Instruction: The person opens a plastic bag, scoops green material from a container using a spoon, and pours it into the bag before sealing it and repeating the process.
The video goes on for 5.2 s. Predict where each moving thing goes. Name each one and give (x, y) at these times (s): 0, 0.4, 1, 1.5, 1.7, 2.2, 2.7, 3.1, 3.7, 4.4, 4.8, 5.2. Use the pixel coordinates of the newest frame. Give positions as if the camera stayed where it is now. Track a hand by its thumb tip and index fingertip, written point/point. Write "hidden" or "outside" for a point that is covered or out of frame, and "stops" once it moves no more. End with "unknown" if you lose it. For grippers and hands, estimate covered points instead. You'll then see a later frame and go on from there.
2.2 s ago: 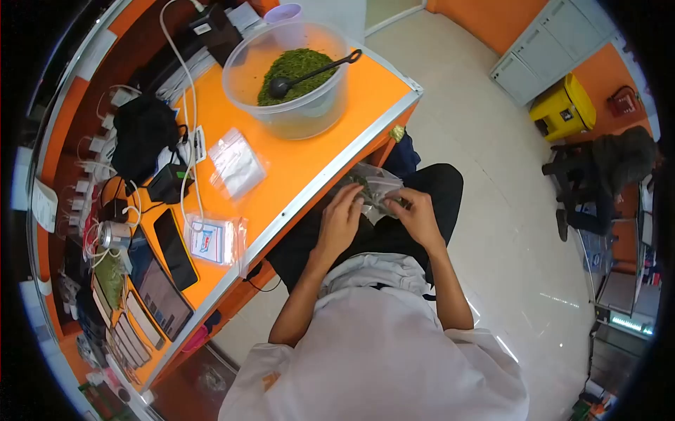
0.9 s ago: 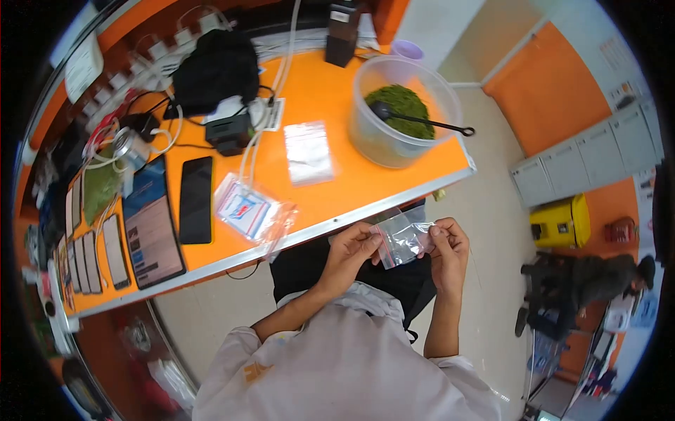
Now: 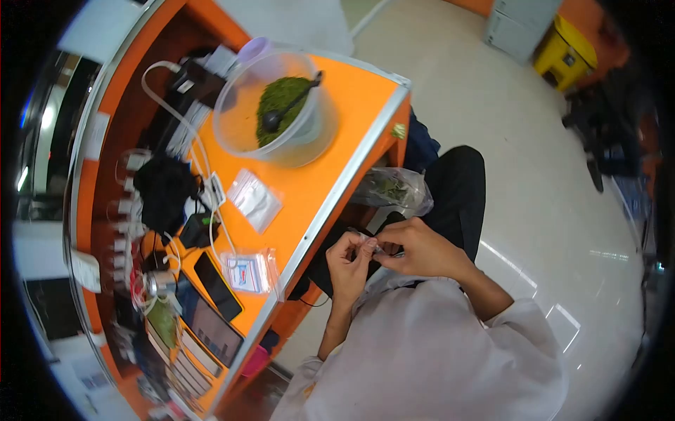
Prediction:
black plastic spoon: (290, 105) (290, 105) (290, 105) (290, 105) (290, 105) (290, 105) (290, 105) (272, 118) (276, 122) (272, 114) (286, 118) (284, 115)
small clear zip bag: (371, 246) (368, 240) (365, 228) (378, 221) (389, 235) (393, 232) (365, 233) (342, 237) (336, 234) (338, 238) (325, 182) (324, 180)
left hand: (376, 238)/(371, 247) (378, 240)/(374, 245) (372, 240)/(370, 244) (371, 222)/(352, 205) (370, 220)/(374, 221) (390, 246)/(374, 211) (385, 254)/(361, 209) (336, 276)/(332, 215) (295, 283)/(333, 215) (303, 272)/(324, 217) (314, 191)/(285, 168) (314, 188)/(285, 167)
right hand: (383, 255)/(381, 249) (389, 249)/(395, 249) (384, 241)/(388, 237) (403, 217)/(410, 212) (409, 226)/(408, 220) (419, 244)/(410, 220) (385, 204)/(370, 188) (293, 102)/(288, 103) (289, 98)/(288, 95) (286, 87)/(286, 87) (285, 99)/(285, 104) (282, 103)/(284, 104)

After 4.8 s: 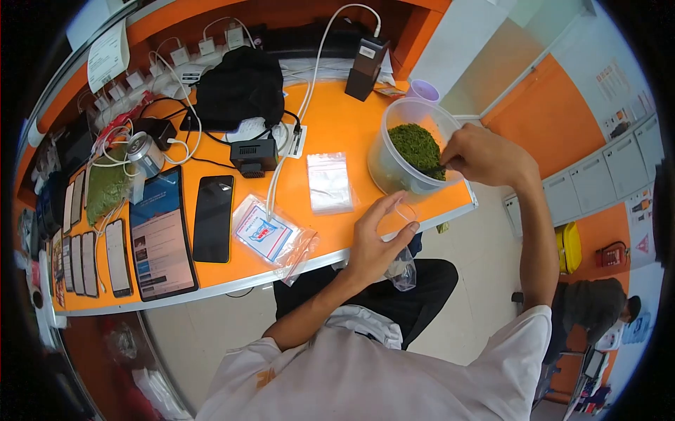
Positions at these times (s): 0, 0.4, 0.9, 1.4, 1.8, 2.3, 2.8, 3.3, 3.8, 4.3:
black plastic spoon: (437, 169) (440, 168) (451, 144) (460, 150) (459, 148) (468, 137) (448, 117) (459, 119) (480, 121) (494, 111)
small clear zip bag: (395, 222) (396, 220) (392, 218) (390, 165) (412, 127) (420, 118) (440, 114) (438, 114) (452, 109) (438, 103)
left hand: (409, 227)/(402, 195) (411, 225)/(402, 194) (406, 234)/(404, 186) (408, 182)/(406, 124) (422, 147)/(432, 98) (422, 140)/(442, 96) (443, 147)/(471, 95) (454, 147)/(446, 117) (474, 132)/(462, 96) (466, 121)/(453, 96)
right hand: (455, 163)/(446, 162) (453, 164)/(447, 163) (473, 149)/(476, 152) (477, 156)/(487, 163) (478, 152)/(488, 161) (488, 143)/(497, 152) (467, 125)/(468, 124) (484, 127)/(469, 113) (515, 130)/(510, 126) (534, 128)/(531, 123)

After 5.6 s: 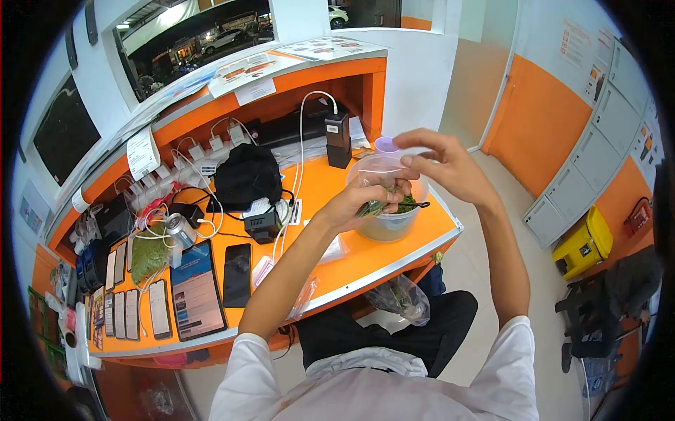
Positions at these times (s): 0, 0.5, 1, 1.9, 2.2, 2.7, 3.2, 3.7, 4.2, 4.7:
small clear zip bag: (378, 194) (410, 185) (422, 191) (424, 228) (421, 230) (412, 245) (425, 289) (406, 299) hidden hidden
left hand: (389, 197)/(410, 178) (403, 206)/(412, 197) (434, 236)/(424, 197) (418, 215)/(420, 207) (417, 216)/(416, 213) (410, 228)/(410, 228) (418, 283)/(419, 279) (396, 315)/(402, 303) (381, 347)/(384, 334) (370, 335)/(373, 325)
right hand: (403, 157)/(396, 144) (437, 158)/(436, 162) (452, 165)/(451, 169) (448, 210)/(451, 214) (444, 215)/(446, 213) (422, 235)/(426, 234) (431, 286)/(445, 289) (431, 311)/(432, 310) (383, 295)/(384, 287) (336, 263)/(339, 261)

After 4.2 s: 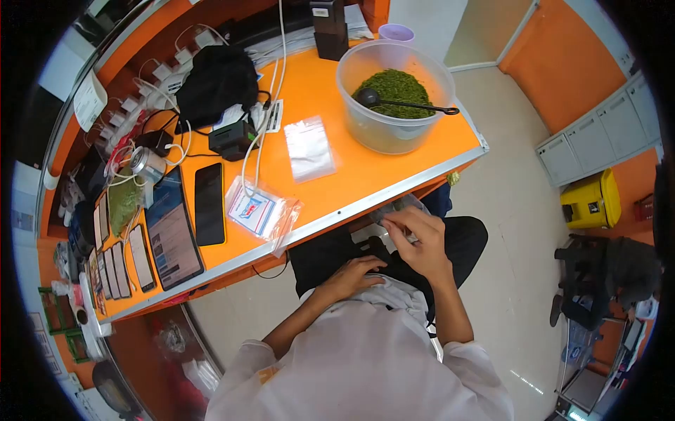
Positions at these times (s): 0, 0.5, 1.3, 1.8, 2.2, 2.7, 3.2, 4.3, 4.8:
small clear zip bag: (309, 148) (314, 156) (360, 147) (312, 164) (380, 164) (401, 216) (389, 225) (389, 236) (390, 231)
left hand: (380, 281)/(385, 265) (367, 269)/(372, 256) (369, 227)/(382, 216) (357, 234)/(367, 229) (350, 217)/(365, 199) (373, 222)/(381, 224) (383, 233)/(382, 236) (393, 249)/(386, 248) (391, 244)/(385, 246)
right hand: (386, 228)/(387, 218) (325, 183)/(328, 180) (379, 152)/(388, 150) (311, 164)/(312, 158) (381, 155)/(381, 151) (426, 196)/(424, 190) (381, 250)/(387, 230) (400, 247)/(402, 248) (398, 253)/(398, 249)

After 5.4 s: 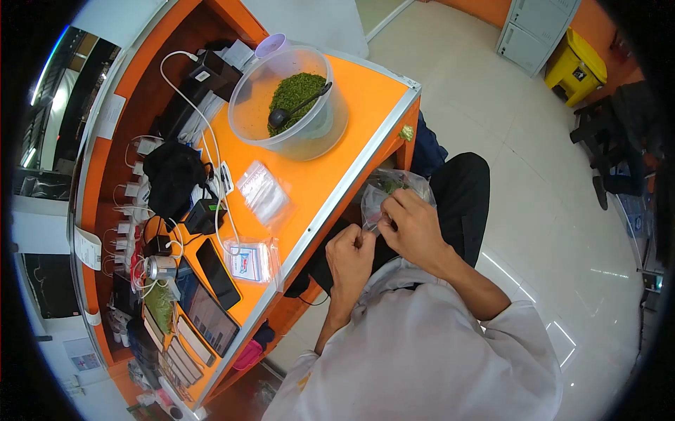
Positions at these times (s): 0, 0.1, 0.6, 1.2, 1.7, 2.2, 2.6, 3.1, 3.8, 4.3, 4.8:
black plastic spoon: (298, 107) (298, 107) (298, 107) (298, 107) (298, 107) (298, 107) (282, 114) (297, 92) (301, 109) (294, 78) (308, 74)
small clear zip bag: (372, 221) (372, 222) (379, 221) (388, 226) (383, 235) (341, 230) (320, 198) (320, 184) (321, 186) (284, 233) (211, 224)
left hand: (362, 230)/(358, 238) (365, 229)/(360, 240) (358, 221)/(354, 207) (361, 216)/(362, 219) (395, 256)/(387, 202) (362, 251)/(338, 203) (339, 204)/(303, 168) (343, 186)/(305, 161) (345, 187)/(307, 163) (305, 237)/(271, 202) (236, 237)/(198, 195)
right hand: (386, 221)/(387, 212) (386, 221)/(385, 212) (393, 213)/(401, 207) (407, 233)/(394, 213) (405, 246)/(390, 225) (362, 151)/(357, 137) (295, 106)/(290, 104) (306, 84)/(314, 85) (292, 99)/(294, 97) (301, 62)/(315, 55) (320, 64)/(335, 60)

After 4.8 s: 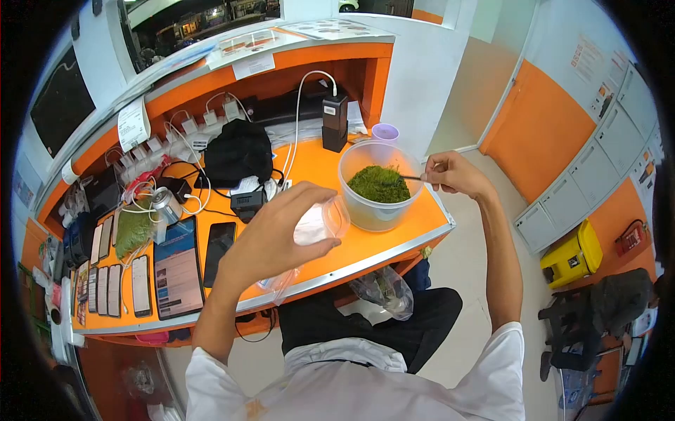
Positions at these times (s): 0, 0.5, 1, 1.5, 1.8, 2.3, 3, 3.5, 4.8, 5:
black plastic spoon: (407, 177) (408, 175) (412, 162) (387, 149) (387, 141) (391, 142) (391, 163) (420, 190) stops
small clear zip bag: (324, 222) (350, 169) (360, 158) (376, 148) (374, 142) (369, 142) (344, 147) (370, 170) (417, 229) (417, 254)
left hand: (334, 243)/(331, 199) (356, 185)/(360, 149) (364, 173)/(369, 139) (384, 169)/(390, 129) (382, 162)/(381, 116) (391, 160)/(380, 135) (358, 138)/(375, 131) (385, 177)/(403, 171) (415, 213)/(413, 211) (415, 236)/(412, 233)
right hand: (422, 178)/(431, 182) (424, 178)/(432, 181) (431, 168)/(439, 172) (406, 154)/(406, 151) (418, 148)/(409, 139) (423, 153)/(417, 146) (414, 163)/(415, 152) (396, 146)/(391, 148) (427, 218)/(428, 217) (433, 247)/(437, 250)

